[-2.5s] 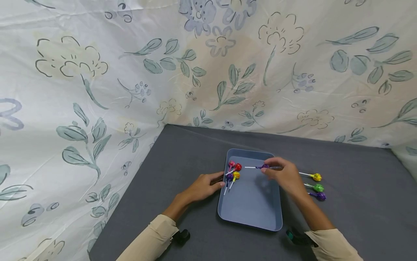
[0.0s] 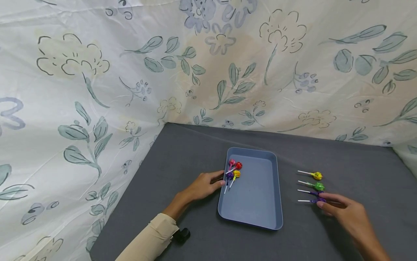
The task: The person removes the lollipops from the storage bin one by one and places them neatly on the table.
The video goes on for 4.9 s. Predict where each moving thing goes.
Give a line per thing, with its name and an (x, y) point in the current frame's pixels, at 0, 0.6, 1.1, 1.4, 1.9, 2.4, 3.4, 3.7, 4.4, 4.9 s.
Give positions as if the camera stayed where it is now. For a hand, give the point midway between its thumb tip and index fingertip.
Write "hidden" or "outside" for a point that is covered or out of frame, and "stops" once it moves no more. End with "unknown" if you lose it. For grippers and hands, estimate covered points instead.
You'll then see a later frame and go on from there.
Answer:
right hand: (318, 199) (326, 200) (326, 201) (327, 200) (327, 195) (315, 188) (286, 176) (282, 172) (268, 162) (259, 157)

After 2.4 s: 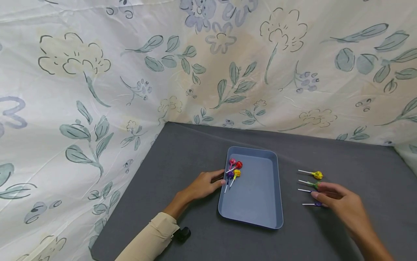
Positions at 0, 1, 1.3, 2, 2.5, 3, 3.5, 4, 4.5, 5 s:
right hand: (316, 188) (286, 176) (282, 172) (268, 162) (260, 157) (253, 155) (245, 158) (239, 161) (237, 164) (238, 165)

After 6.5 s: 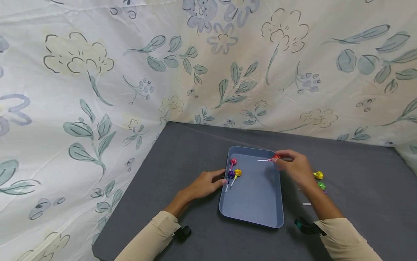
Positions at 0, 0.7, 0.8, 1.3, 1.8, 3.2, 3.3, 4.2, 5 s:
red lollipop: (272, 159) (297, 164) (302, 165) (320, 167) (335, 173) (346, 179) stops
right hand: (276, 156) (301, 161) (305, 162) (324, 165) (341, 171) (358, 178) (357, 178) (358, 177) (334, 163)

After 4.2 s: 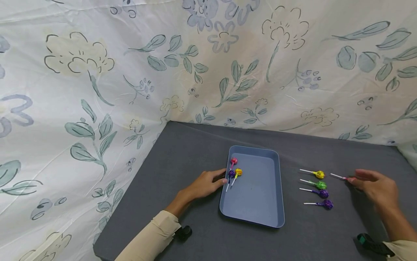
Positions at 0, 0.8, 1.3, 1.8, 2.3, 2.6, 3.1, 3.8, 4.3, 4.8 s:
right hand: (360, 176) (336, 162) (315, 157) (299, 156) (285, 153) (276, 150) (260, 150) (245, 156) (240, 162) (238, 170)

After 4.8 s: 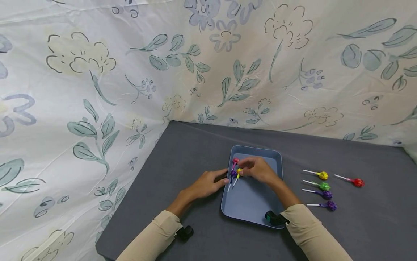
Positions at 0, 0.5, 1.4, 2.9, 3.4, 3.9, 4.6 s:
yellow lollipop: (239, 174) (239, 174) (251, 160) (295, 167) (314, 173) (332, 179) (346, 184)
right hand: (240, 169) (241, 171) (254, 158) (298, 165) (316, 171) (334, 176) (349, 181)

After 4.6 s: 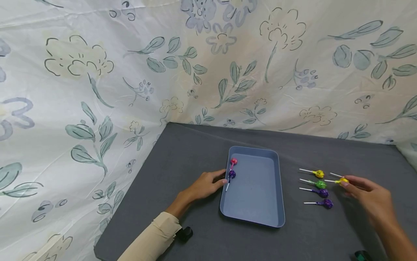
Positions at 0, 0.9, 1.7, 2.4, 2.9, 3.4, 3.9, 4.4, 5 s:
yellow lollipop: (340, 181) (349, 188) (346, 188) stops
right hand: (344, 180) (361, 186) (361, 184) (351, 176) (326, 171) (308, 165) (295, 159) (283, 155) (269, 153)

